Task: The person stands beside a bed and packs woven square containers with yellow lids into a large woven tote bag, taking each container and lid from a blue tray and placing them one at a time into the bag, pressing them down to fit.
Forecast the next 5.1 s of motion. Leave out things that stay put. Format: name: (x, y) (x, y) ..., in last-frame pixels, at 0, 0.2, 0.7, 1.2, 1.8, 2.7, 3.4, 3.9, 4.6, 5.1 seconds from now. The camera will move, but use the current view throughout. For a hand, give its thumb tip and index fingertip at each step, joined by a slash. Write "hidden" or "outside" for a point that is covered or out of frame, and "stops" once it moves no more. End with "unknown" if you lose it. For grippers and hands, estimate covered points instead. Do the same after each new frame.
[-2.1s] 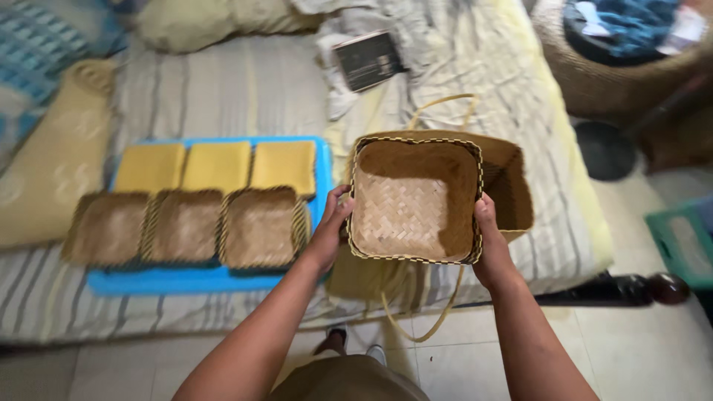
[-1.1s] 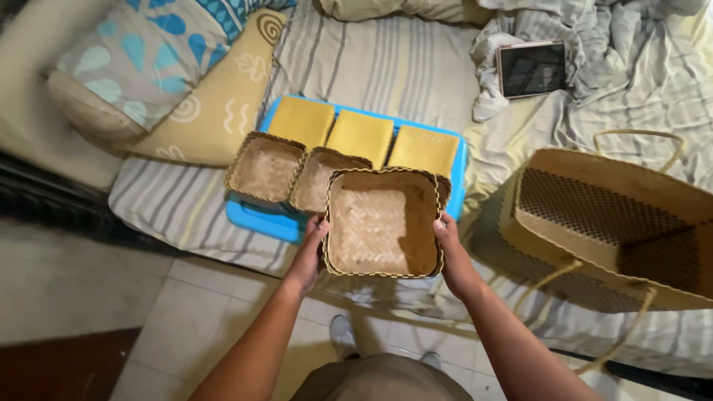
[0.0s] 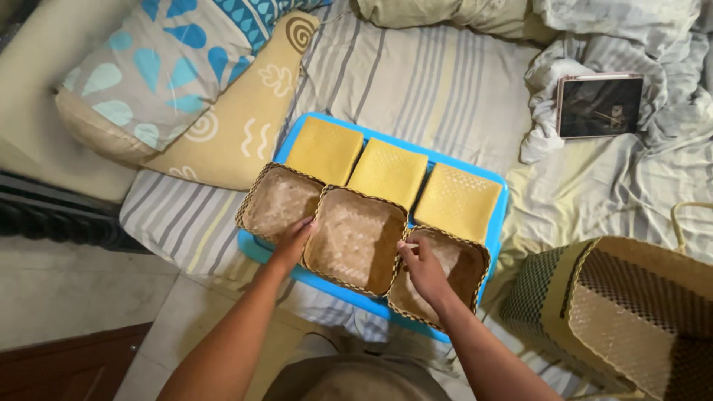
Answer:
yellow woven square lid: (458, 202) (458, 202) (458, 202) (458, 202) (462, 207) (471, 200) (397, 194) (347, 236) (367, 230) (361, 229)
left hand: (316, 221)/(317, 214) (313, 215)/(315, 207) (325, 194)/(321, 183) (394, 168)/(413, 171) (469, 203)/(449, 191) (445, 191)/(424, 176) (350, 183)/(343, 172) (296, 226)/(295, 221) (323, 223)/(316, 210) (310, 241)/(307, 219)
right hand: (402, 245)/(406, 242) (401, 240)/(404, 239) (409, 232)/(415, 233) (375, 194)/(401, 167) (490, 199)/(512, 186) (499, 210)/(511, 205) (428, 234)/(443, 225) (377, 272)/(392, 260) (404, 257)/(413, 248) (394, 260)/(402, 249)

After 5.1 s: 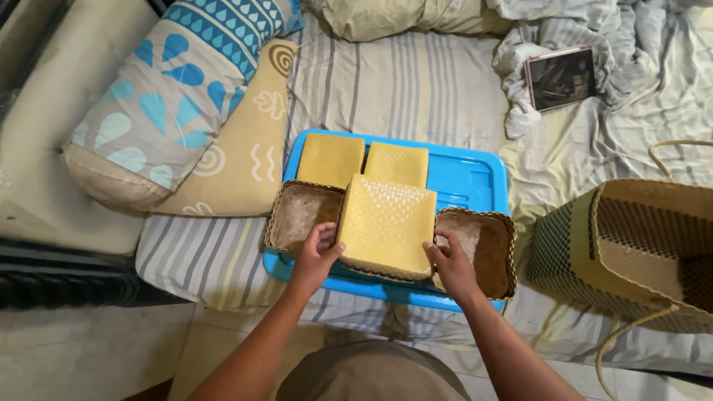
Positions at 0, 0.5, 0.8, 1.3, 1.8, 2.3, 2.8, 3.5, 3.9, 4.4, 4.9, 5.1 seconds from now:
checkered woven square basket: (384, 274) (384, 274) (381, 270) (371, 268) (363, 281) (337, 249) (339, 268) (447, 363) outside outside outside (657, 400)
yellow woven square lid: (387, 225) (383, 228) (384, 221) (371, 215) (348, 230) (290, 235) (408, 284) (509, 397) outside outside (659, 367) (711, 320)
left hand: (344, 245)/(335, 227) (337, 252)/(332, 233) (341, 237)/(346, 238) (310, 228)/(325, 223) (291, 247)/(316, 244) (253, 225)/(288, 222) (307, 255)/(343, 242) (451, 318)/(465, 317) (507, 362)/(518, 352) (537, 380)/(535, 374) (577, 296)/(573, 285) (623, 252)/(610, 231)
right hand: (427, 246)/(430, 235) (422, 246)/(428, 236) (421, 240)/(417, 242) (422, 224)/(417, 224) (401, 229)/(402, 213) (360, 259)/(357, 240) (458, 305)/(431, 293) outside outside outside outside outside

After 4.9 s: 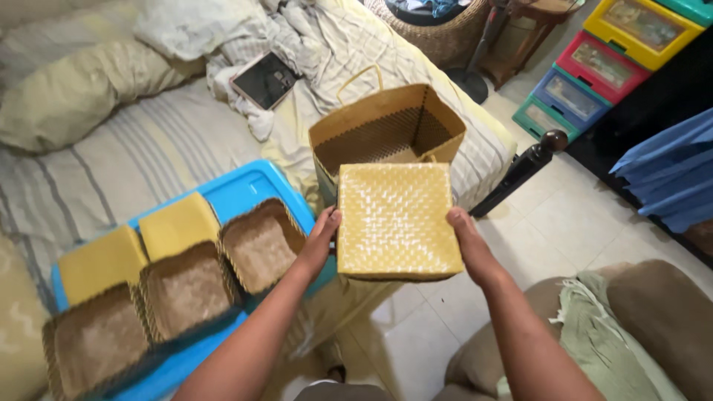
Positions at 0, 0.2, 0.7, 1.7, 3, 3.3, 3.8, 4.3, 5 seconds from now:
checkered woven square basket: (399, 277) (399, 240) (398, 159) hidden (421, 196) (375, 165) stops
yellow woven square lid: (398, 219) (395, 171) (389, 116) (392, 163) (403, 172) (403, 152) stops
left hand: (334, 215)/(341, 210) (332, 167)/(330, 159) (335, 117)/(340, 118) (368, 163)/(370, 176) (389, 187)/(382, 193) (377, 167)/(375, 166) (303, 196)/(317, 181) (205, 320)/(231, 271) (84, 369)/(107, 313)
right hand: (455, 211)/(439, 208) (452, 163)/(436, 160) (438, 98)/(425, 103) (406, 142)/(400, 153) (417, 176)/(416, 171) (375, 160)/(372, 149) (327, 211)/(305, 178) (274, 354)/(232, 319) (243, 200)/(224, 209)

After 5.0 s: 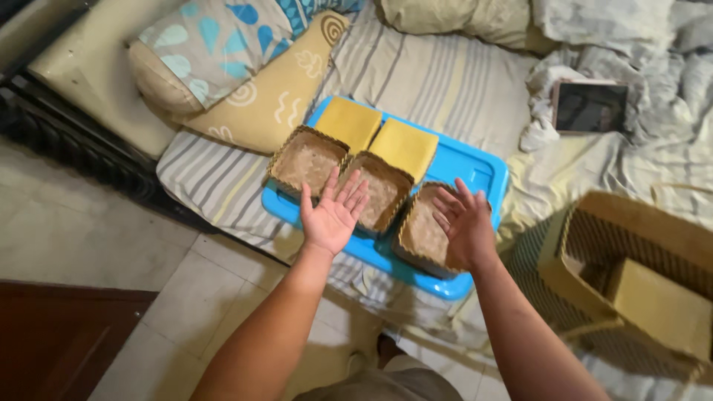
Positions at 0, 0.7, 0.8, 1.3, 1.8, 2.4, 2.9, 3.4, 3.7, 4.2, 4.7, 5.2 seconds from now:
yellow woven square lid: (403, 148) (403, 148) (403, 148) (406, 161) (413, 167) (422, 152) (384, 186) (358, 203) (353, 207) (341, 188) (308, 152) (334, 163)
left hand: (303, 183)/(338, 166) (341, 139)/(358, 142) (361, 139)/(373, 145) (396, 157)/(391, 166) (397, 163)/(389, 166) (374, 161)/(374, 145) (341, 198)/(338, 184) (316, 209)/(315, 195) (313, 213)/(312, 198) (302, 200)/(299, 184) (266, 165)/(266, 152) (302, 167)/(301, 155)
right hand: (480, 193)/(456, 181) (443, 169)/(444, 158) (431, 176)/(439, 163) (418, 165)/(434, 164) (420, 181)/(431, 184) (446, 194)/(458, 183) (416, 221)/(423, 210) (381, 232)/(393, 228) (371, 237)/(385, 233) (366, 218)/(377, 210) (332, 179)/(346, 171) (351, 188)/(362, 185)

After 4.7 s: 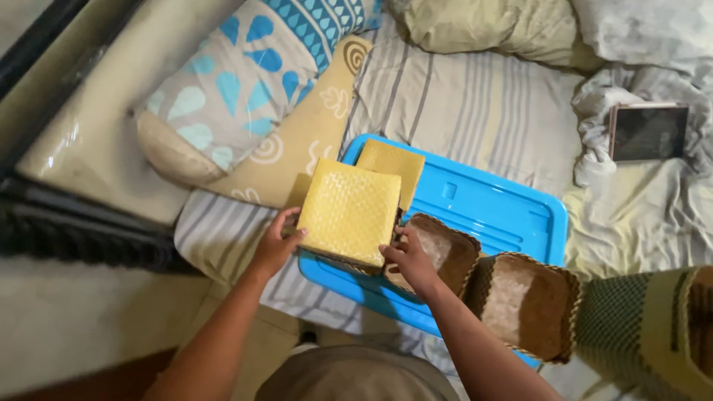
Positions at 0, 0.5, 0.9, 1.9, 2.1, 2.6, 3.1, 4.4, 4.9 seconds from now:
yellow woven square lid: (349, 213) (373, 216) (369, 238) (361, 248) (361, 251) (366, 242) (359, 242) (444, 226) (397, 240)
checkered woven square basket: (348, 264) (348, 264) (348, 264) (348, 264) (333, 283) (340, 272) (333, 273) (419, 255) (376, 303)
left hand: (303, 233)/(299, 214) (337, 223)/(332, 205) (334, 248)/(329, 228) (324, 267)/(319, 240) (322, 277)/(322, 244) (327, 256)/(327, 236) (328, 243)/(332, 237) (348, 205)/(372, 203) (352, 225)/(371, 231)
right hand: (384, 248)/(395, 232) (399, 249)/(409, 241) (397, 270)/(408, 260) (385, 284)/(397, 279) (386, 285)/(394, 279) (388, 276)/(402, 267) (388, 262)/(400, 263) (485, 249)/(432, 260) (452, 278)/(460, 261)

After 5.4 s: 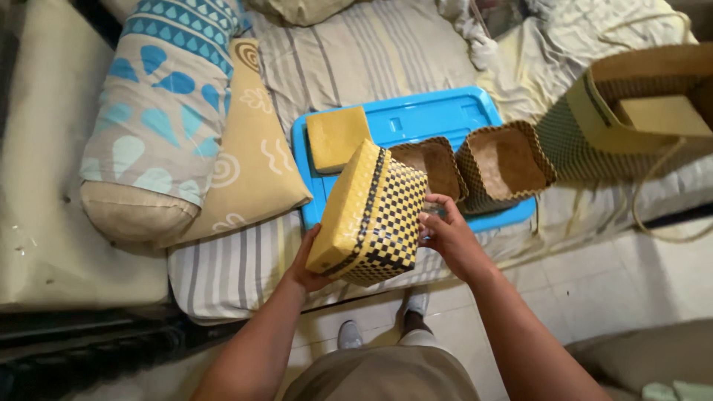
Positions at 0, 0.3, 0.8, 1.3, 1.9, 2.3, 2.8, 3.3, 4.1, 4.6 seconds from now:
yellow woven square lid: (348, 208) (386, 229) (535, 313) (645, 393) (622, 339) (615, 278) (627, 222) (689, 131) (618, 115) (576, 134)
checkered woven square basket: (390, 223) (441, 253) (469, 317) (569, 392) (597, 393) (590, 327) (618, 273) (620, 223) (623, 156) (589, 170)
left hand: (317, 224)/(350, 229) (340, 225)/(359, 231) (466, 282)/(476, 270) (596, 337)/(595, 328) (576, 303)/(563, 283) (563, 248)/(554, 237) (566, 201)/(556, 195) (612, 133)/(593, 131) (594, 106)/(563, 97) (557, 124)/(520, 120)
right hand: (424, 216)/(426, 200) (474, 242)/(455, 235) (597, 344)/(539, 325) outside (709, 376)/(655, 353) (702, 300)/(651, 292) outside/(679, 225) outside (673, 92)/(632, 117) (609, 110)/(582, 132)

